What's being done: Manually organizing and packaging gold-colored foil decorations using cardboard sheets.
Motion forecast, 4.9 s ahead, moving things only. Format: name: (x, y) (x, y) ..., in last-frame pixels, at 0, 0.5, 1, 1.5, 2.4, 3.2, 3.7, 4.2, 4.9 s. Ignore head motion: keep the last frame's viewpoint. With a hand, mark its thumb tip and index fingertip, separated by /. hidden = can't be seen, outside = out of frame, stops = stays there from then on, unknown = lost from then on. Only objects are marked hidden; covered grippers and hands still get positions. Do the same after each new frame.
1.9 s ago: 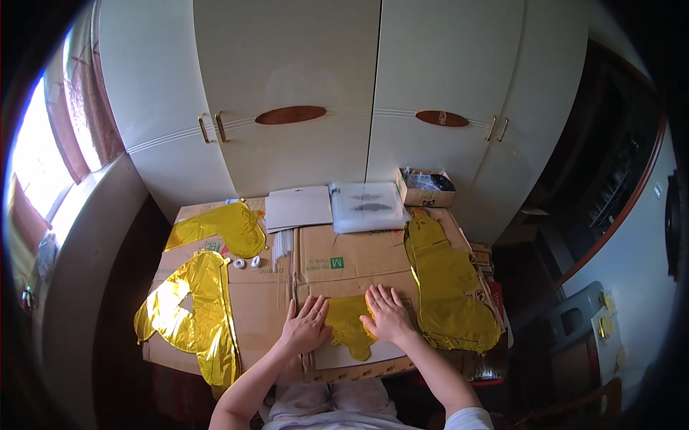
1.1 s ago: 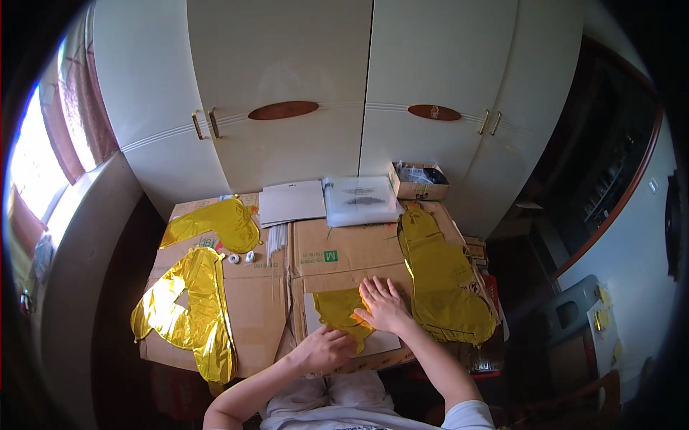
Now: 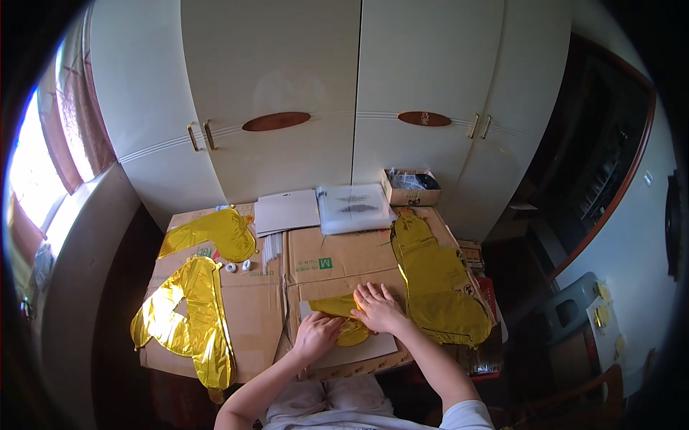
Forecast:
left hand: (340, 325)/(340, 319) (336, 316)/(330, 311) (351, 333)/(341, 313) (354, 356)/(349, 330) (325, 300)/(330, 289) (337, 349)/(340, 319) unknown

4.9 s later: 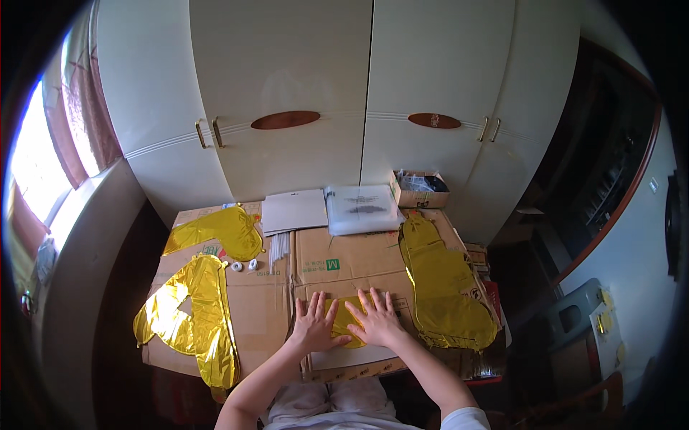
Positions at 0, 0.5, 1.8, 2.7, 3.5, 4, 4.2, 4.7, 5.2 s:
folded gold foil balloon: (344, 321) (349, 321) (345, 320) (347, 327) (351, 352) (354, 371) (348, 359) (343, 318) (341, 308)
white cardboard backing sheet: (351, 336) (351, 336) (351, 341) (255, 322) stops
left hand: (350, 338)/(333, 299) (359, 329)/(344, 295) (335, 381)/(347, 364) (259, 365)/(260, 355) (328, 385)/(340, 363) (328, 386)/(336, 378) (320, 368)/(321, 359) (313, 309)/(320, 308) (314, 304)/(320, 304)

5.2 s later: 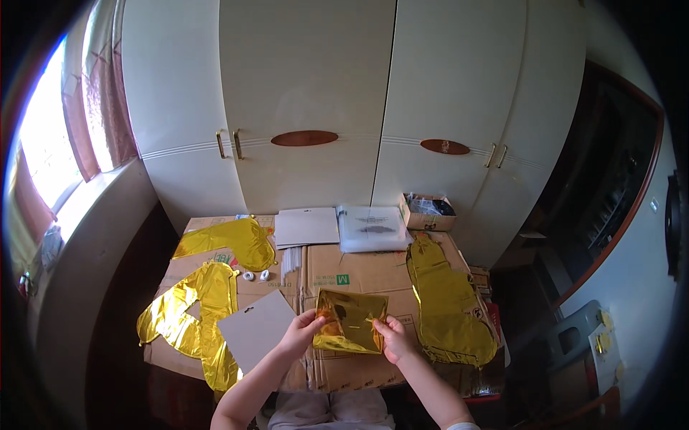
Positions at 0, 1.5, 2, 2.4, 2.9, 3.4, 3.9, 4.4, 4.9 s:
folded gold foil balloon: (350, 321) (388, 323) (391, 321) (362, 356) (356, 360) (358, 357) (357, 357) (358, 359) (353, 381)
white cardboard backing sheet: (308, 226) (308, 217) (338, 332) (361, 358) (358, 358) (359, 355) (359, 355) (359, 356) (355, 378)
left hand: (324, 315)/(330, 316) (311, 232)/(310, 232) (319, 359)/(324, 353) (322, 387)/(326, 372) (336, 401)/(347, 377) (338, 402)/(347, 375) (339, 406)/(354, 382) (339, 413)/(335, 394) (341, 400)/(347, 397)
right hand: (375, 321)/(371, 318) (415, 319)/(413, 315) (408, 301)/(400, 299) (353, 339)/(352, 341) (343, 339)/(339, 330) (362, 356)/(359, 332) (361, 360)/(358, 330) (360, 364)/(357, 332) (358, 382)/(349, 350)

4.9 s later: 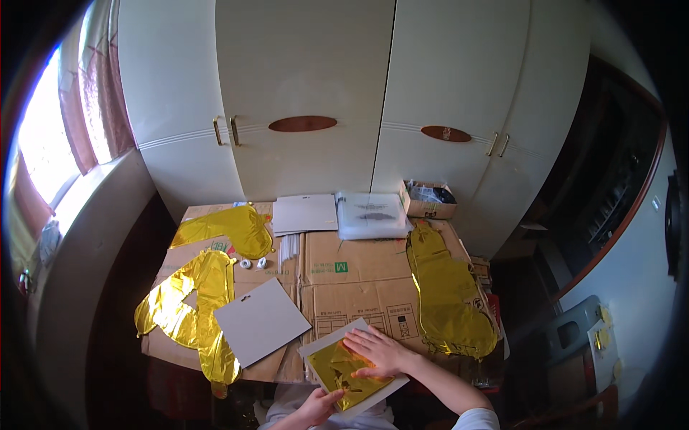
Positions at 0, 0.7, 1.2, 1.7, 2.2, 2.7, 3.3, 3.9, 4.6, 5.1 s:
folded gold foil balloon: (351, 371) (326, 350) (320, 353) (317, 355) (313, 363) (337, 369) (326, 358) (328, 354) (324, 364) (325, 373)
white cardboard backing sheet: (353, 369) (329, 345) (323, 349) (320, 351) (317, 359) (340, 366) (328, 355) (330, 352) (328, 360) (329, 368)
clear plastic bag with printed warning: (372, 215) (372, 215) (370, 216) (369, 216) (364, 290) (369, 294) (355, 318) (351, 329) (338, 341) (330, 361)
left hand: (338, 390)/(345, 387) (321, 379)/(325, 379) (317, 379)/(321, 378) (312, 384)/(316, 383) (304, 387)/(310, 381) (323, 390)/(330, 386) (325, 383)/(332, 377) (333, 379)/(339, 372) (330, 386)/(339, 383) (315, 401)/(321, 400)
right hand: (356, 373)/(347, 340) (387, 230)/(384, 229) (385, 227)/(388, 228) (391, 212)/(393, 212) (363, 319)/(366, 307) (368, 318)/(365, 313) (355, 338)/(354, 336) (354, 347)/(353, 343) (341, 364)/(339, 360) (340, 379)/(336, 375)

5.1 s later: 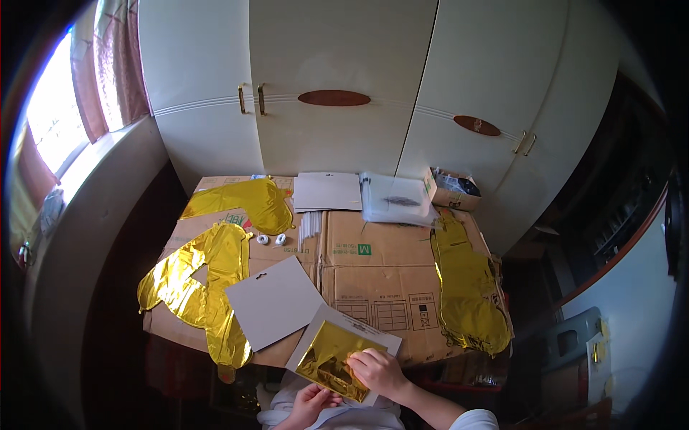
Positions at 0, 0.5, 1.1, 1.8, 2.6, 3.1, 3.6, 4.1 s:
folded gold foil balloon: (339, 360) (343, 354) (349, 347) (352, 341) (353, 340) (369, 329) stops
white cardboard backing sheet: (343, 356) (347, 350) (352, 343) (355, 337) (354, 336) (370, 324) stops
clear plastic bag with printed warning: (347, 348) (345, 350) (349, 347) (351, 342) (351, 344) (368, 330) stops
small white ribbon roll: (281, 239) (281, 239) (281, 239) (281, 239) (281, 239) (281, 239) (272, 235) (334, 370)
left hand: (325, 389)/(331, 388) (333, 382)/(337, 378) (339, 376)/(339, 376) (336, 378)/(340, 379) (339, 377)/(342, 377) (319, 374)/(321, 369) (279, 243)/(279, 241) (330, 365)/(337, 353)
right hand: (355, 368)/(352, 363) (355, 371)/(351, 368) (348, 383)/(343, 366) (350, 375)/(345, 364) (357, 377)/(352, 367) (368, 363)/(367, 357) stops

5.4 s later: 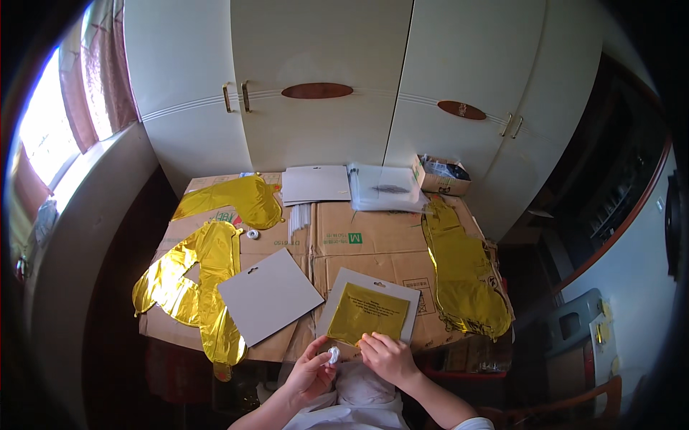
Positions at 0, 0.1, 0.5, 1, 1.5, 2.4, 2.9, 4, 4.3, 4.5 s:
small white ribbon roll: (333, 355) (333, 353) (355, 360) (342, 357) (339, 354) (349, 358) (347, 341) hidden hidden hidden
left hand: (329, 352)/(327, 336) (329, 351)/(328, 334) (351, 356)/(355, 346) (337, 352)/(341, 345) (334, 350)/(339, 347) (345, 356)/(340, 347) (340, 362)/(339, 334) (370, 367)/(357, 343) (365, 364)/(358, 341) (345, 373)/(345, 354)
right hand: (366, 350)/(364, 343) (366, 350)/(364, 343) (366, 351)/(366, 343) (360, 351)/(361, 340) (353, 348)/(351, 336) (365, 340)/(362, 329) (364, 336)/(361, 326) (359, 341)/(356, 330) (357, 342)/(355, 331) (355, 348)/(354, 333)

